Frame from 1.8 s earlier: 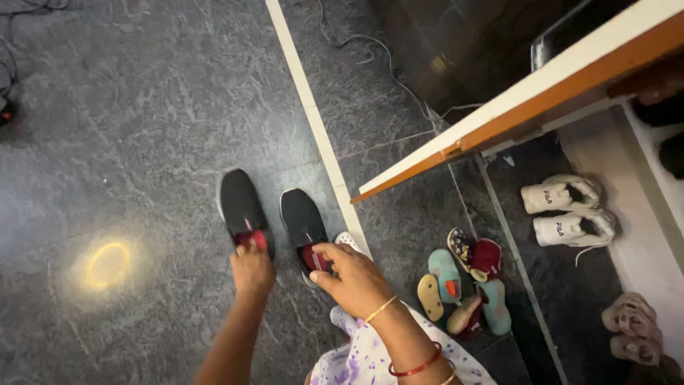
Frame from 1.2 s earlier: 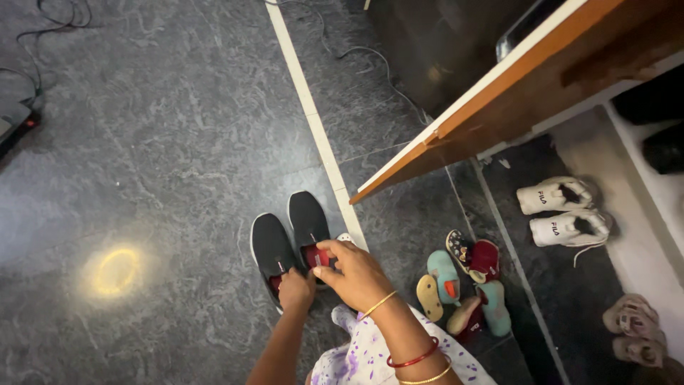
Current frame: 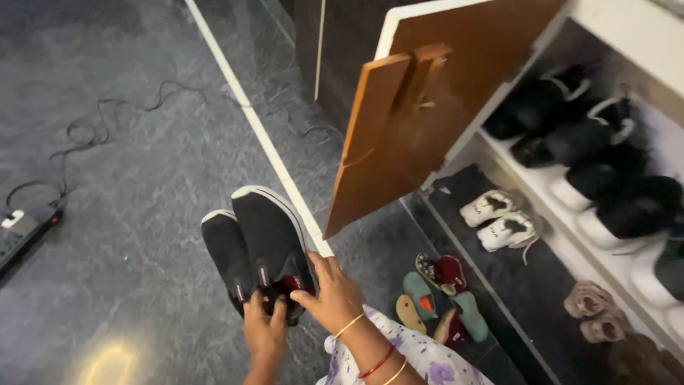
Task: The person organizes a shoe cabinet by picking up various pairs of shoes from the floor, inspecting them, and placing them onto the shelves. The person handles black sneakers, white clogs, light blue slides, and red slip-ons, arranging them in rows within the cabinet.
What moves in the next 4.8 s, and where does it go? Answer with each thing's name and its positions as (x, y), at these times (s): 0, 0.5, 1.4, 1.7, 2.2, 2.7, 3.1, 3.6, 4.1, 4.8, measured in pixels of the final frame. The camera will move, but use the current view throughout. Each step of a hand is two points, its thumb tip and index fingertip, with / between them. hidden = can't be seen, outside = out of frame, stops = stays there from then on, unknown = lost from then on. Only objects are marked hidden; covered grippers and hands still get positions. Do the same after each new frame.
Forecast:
black slip-on sneaker with red insole: (227, 260) (364, 214) (560, 207) (544, 202) (514, 193) (499, 175) (498, 188) (484, 156) (505, 186) (545, 209)
black slip-on sneaker with red insole: (271, 241) (427, 213) (597, 234) (583, 230) (558, 221) (536, 203) (531, 199) (522, 189) (555, 210) (567, 243)
left hand: (283, 299)/(267, 293) (403, 285)/(390, 252) (581, 269)/(561, 248) (567, 254)/(546, 239) (531, 244)/(517, 229) (505, 225)/(506, 220) (516, 219)/(518, 202) (500, 216)/(497, 208) (528, 233)/(515, 230) (547, 257)/(534, 247)
right hand: (294, 294)/(313, 251) (441, 275)/(462, 248) (612, 290)/(636, 271) (607, 278)/(627, 259) (594, 273)/(608, 255) (595, 270)/(613, 253) (565, 271)/(571, 254) (568, 273)/(580, 247) (552, 275)/(550, 259) (518, 292)/(520, 283)

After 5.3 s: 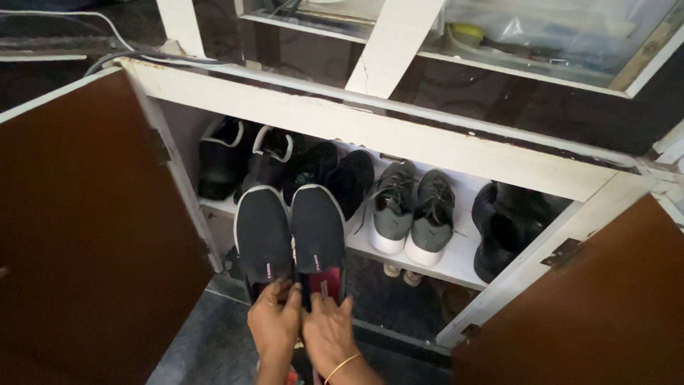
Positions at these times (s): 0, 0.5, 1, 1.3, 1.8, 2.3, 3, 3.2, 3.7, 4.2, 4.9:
black slip-on sneaker with red insole: (263, 246) (308, 226) (288, 239) (288, 243) (287, 232) (350, 244) (363, 253) (364, 255) (360, 259) (361, 258) (377, 240)
black slip-on sneaker with red insole: (320, 244) (354, 231) (343, 236) (342, 242) (344, 245) (446, 236) (474, 231) (473, 228) (470, 228) (469, 228) (465, 221)
left hand: (296, 286)/(287, 280) (313, 321)/(322, 273) (321, 315)/(312, 289) (315, 320)/(308, 286) (308, 315)/(303, 291) (359, 332)/(355, 310) (365, 323)/(362, 317) (367, 339)/(364, 320) (366, 348)/(362, 328) (365, 346)/(365, 326) (378, 326)/(371, 300)
right hand: (306, 318)/(301, 305) (329, 306)/(327, 284) (340, 317)/(324, 291) (341, 320)/(339, 286) (348, 313)/(354, 289) (441, 278)/(455, 265) (450, 258)/(488, 238) (451, 259)/(479, 239) (451, 256)/(469, 237) (436, 263)/(461, 239) (397, 287)/(391, 258)

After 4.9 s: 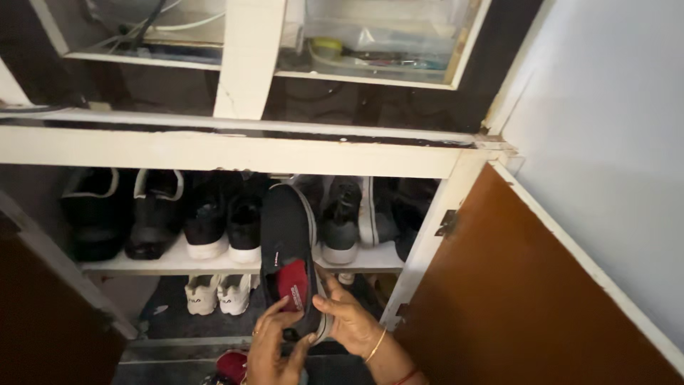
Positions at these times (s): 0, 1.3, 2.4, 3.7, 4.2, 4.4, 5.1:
black slip-on sneaker with red insole: (292, 257) (379, 201) (373, 198) stops
left hand: (311, 338)/(298, 316) (396, 218)/(365, 184) (373, 247)/(369, 227) outside outside outside outside
right hand: (317, 296)/(309, 270) (393, 224)/(397, 214) (371, 240)/(380, 234) outside outside outside outside

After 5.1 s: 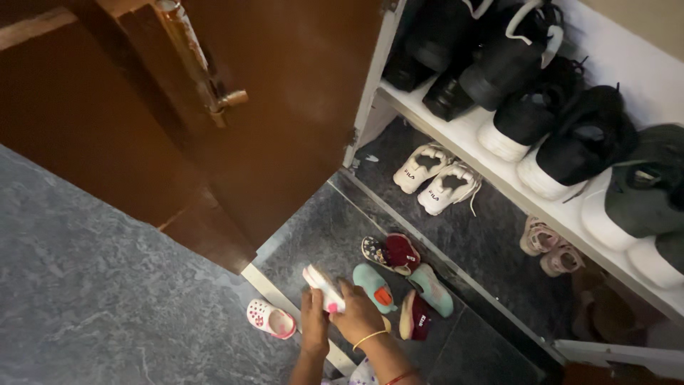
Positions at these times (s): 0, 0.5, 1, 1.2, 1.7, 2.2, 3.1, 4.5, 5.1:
small white and pink clog: (324, 290) (337, 266) (325, 258) (322, 260) (324, 246) (382, 230) (605, 282) (632, 245) (634, 250)
small white and pink clog: (271, 319) (273, 320) (276, 328) (278, 342) (301, 331) (349, 268) (679, 328) outside outside
left hand: (317, 292)/(321, 289) (291, 312)/(251, 325) (292, 330)/(258, 320) (292, 335)/(260, 319) (309, 314)/(297, 310) (338, 262)/(345, 258) (604, 332)/(578, 262) (636, 307)/(602, 225) (629, 322)/(605, 234)
right hand: (332, 316)/(340, 277) (339, 277)/(344, 270) (329, 269)/(331, 257) (325, 270)/(329, 259) (337, 256)/(333, 252) (408, 260)/(396, 243) (677, 346)/(656, 307) (680, 311)/outside (665, 317)/outside

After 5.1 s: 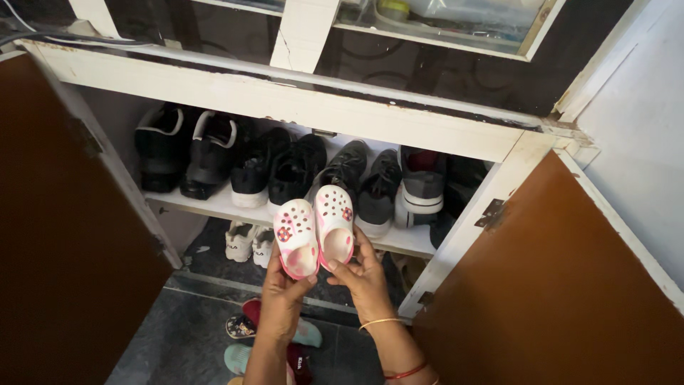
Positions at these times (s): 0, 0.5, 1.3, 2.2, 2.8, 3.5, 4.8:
small white and pink clog: (335, 227) (331, 249) (329, 254) (332, 245) (318, 249) (300, 247) (305, 243)
small white and pink clog: (296, 238) (292, 256) (300, 270) (308, 281) (298, 269) (285, 265) (280, 262)
left hand: (314, 278)/(288, 232) (296, 268)/(289, 247) (298, 268)/(310, 250) (310, 271)/(327, 254) (297, 264)/(308, 246) (282, 267)/(294, 256) (305, 267)/(305, 262)
right hand: (331, 262)/(351, 225) (331, 267)/(348, 224) (339, 260)/(343, 235) (340, 264)/(346, 231) (328, 264)/(337, 242) (301, 301)/(310, 269) (321, 277)/(326, 263)

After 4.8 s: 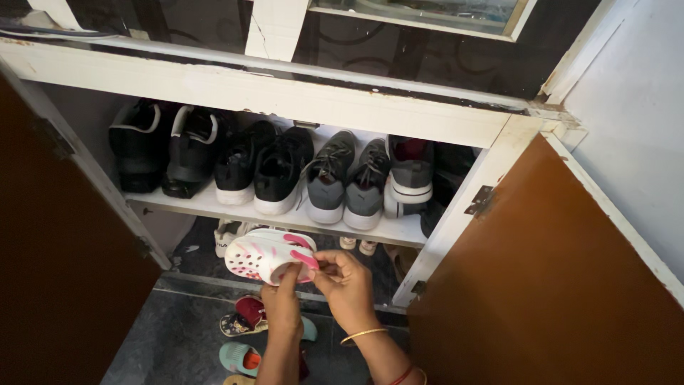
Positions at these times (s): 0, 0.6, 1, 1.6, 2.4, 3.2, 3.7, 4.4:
small white and pink clog: (294, 238) (292, 237) (291, 239) (289, 236) (301, 228) (301, 250) (292, 253) (306, 304)
small white and pink clog: (269, 260) (272, 258) (273, 257) (273, 257) (322, 258) (339, 244) (334, 247) (309, 263)
left hand: (295, 264)/(295, 257) (296, 267)/(296, 260) (295, 268)/(298, 266) (296, 270)/(296, 264) (344, 298)/(328, 267) (290, 268)/(294, 253) (299, 266)/(293, 252) (281, 267)/(298, 251)
right hand: (311, 273)/(315, 258) (312, 274)/(313, 259) (311, 282)/(314, 259) (306, 286)/(309, 258) (336, 279)/(335, 235) (343, 258)/(335, 247) (335, 263)/(328, 254) (313, 285)/(325, 248)

